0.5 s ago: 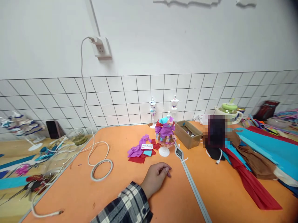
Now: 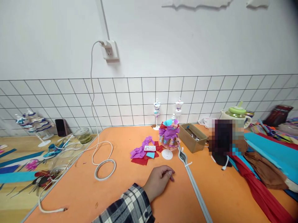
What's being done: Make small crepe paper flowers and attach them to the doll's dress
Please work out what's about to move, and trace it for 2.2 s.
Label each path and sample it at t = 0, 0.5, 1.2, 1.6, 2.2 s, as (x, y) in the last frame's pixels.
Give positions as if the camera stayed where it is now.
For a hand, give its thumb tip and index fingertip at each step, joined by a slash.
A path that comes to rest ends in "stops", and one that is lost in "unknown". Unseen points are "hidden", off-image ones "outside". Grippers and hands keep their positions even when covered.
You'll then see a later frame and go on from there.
small metal scissors: hidden hidden (194, 182) (195, 180) (193, 150)
doll form with purple ruffled dress: (169, 134) (170, 133) (178, 145) (152, 135) (158, 132)
left hand: (171, 172)/(175, 174) (164, 163)/(166, 160) (177, 182)/(174, 169) (155, 163)/(153, 157) (159, 161)/(159, 155)

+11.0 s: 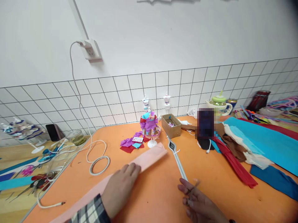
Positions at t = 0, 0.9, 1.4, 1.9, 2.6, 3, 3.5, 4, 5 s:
small metal scissors: (192, 189) (171, 162) (169, 169) (167, 156) (175, 146) (179, 151) (177, 120) (169, 133) (168, 140)
long pale pink crepe paper strip: (109, 183) (104, 191) (102, 190) stops
left hand: (133, 179)/(141, 171) (149, 161)/(145, 155) (165, 168)/(163, 167) (159, 157)/(163, 161) (165, 162)/(168, 158) (168, 166)/(171, 171) (170, 172)/(173, 174) stops
right hand: (187, 201)/(183, 182) (178, 161)/(170, 173) (173, 168)/(166, 181) (163, 160)/(162, 154) (173, 150)/(172, 150) (178, 152)/(175, 152) (175, 124)/(176, 124) (171, 134)/(168, 131) (169, 140)/(167, 140)

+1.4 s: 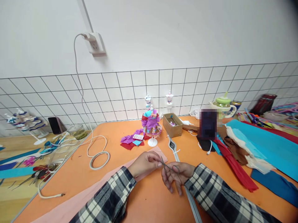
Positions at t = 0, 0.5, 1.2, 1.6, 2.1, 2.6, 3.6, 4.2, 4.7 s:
small metal scissors: (169, 168) (167, 155) (175, 145) (179, 151) (179, 119) (170, 132) (169, 140) (178, 126) (179, 127)
left hand: (165, 166)/(163, 166) (159, 156)/(163, 160) (165, 161)/(168, 157) (168, 165)/(170, 170) (170, 171)/(172, 173) (170, 172)/(172, 173) (170, 171)/(172, 174) (170, 171)/(172, 174) (165, 168)/(169, 165)
right hand: (173, 168)/(165, 180) (163, 158)/(162, 153) (174, 150)/(172, 150) (178, 152)/(176, 151) (177, 123)/(178, 124) (172, 133)/(169, 130) (169, 139)/(167, 139) (180, 128)/(179, 125) (181, 130)/(178, 124)

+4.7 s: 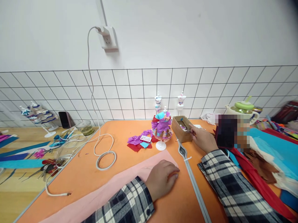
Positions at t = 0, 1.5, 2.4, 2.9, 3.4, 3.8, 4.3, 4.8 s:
small metal scissors: (191, 131) hidden (183, 190) (179, 166) (180, 172) (173, 188) (184, 164) (187, 162)
long pale pink crepe paper strip: (111, 188) (111, 188) (104, 187) (105, 191) (100, 190) (98, 192) (101, 193) (103, 192)
left hand: (177, 177)/(181, 174) (172, 168)/(170, 177) (159, 178)/(161, 153) (163, 164)/(158, 160) (156, 165)/(153, 159) (157, 161)/(155, 159) (163, 158)/(160, 157) (166, 162)/(163, 158)
right hand: (194, 135)/(190, 127) (174, 172)/(167, 159) (188, 200)/(186, 205) (175, 176)/(176, 174) (182, 180)/(178, 184) (169, 195)/(171, 194) (181, 174)/(180, 173) (178, 163)/(181, 157)

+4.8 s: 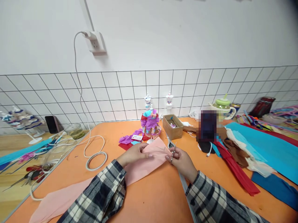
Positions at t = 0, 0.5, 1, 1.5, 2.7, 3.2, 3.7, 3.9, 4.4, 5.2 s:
small metal scissors: (173, 155) (172, 157) (173, 173) (168, 180) (164, 181) (163, 184) (162, 181) stops
long pale pink crepe paper strip: (88, 184) (93, 182) (83, 189) (80, 192) (81, 192) (82, 192) (83, 192) (82, 193) (80, 194) (79, 194)
left hand: (154, 156)/(152, 154) (152, 170)/(151, 166) (146, 164)/(147, 162) (148, 160)/(149, 159) (148, 166)/(149, 163) (149, 164)/(149, 161) (151, 163)/(151, 161) (150, 162)/(150, 160) (148, 165)/(151, 161) (149, 161)/(151, 160)
right hand: (164, 156)/(168, 152) (164, 161)/(168, 159) (166, 173)/(166, 178) (162, 190)/(160, 184) (158, 187)/(159, 191) (158, 195)/(159, 194) (156, 189)/(159, 194) (156, 190)/(161, 195) (156, 185)/(159, 192) (157, 188)/(160, 193)

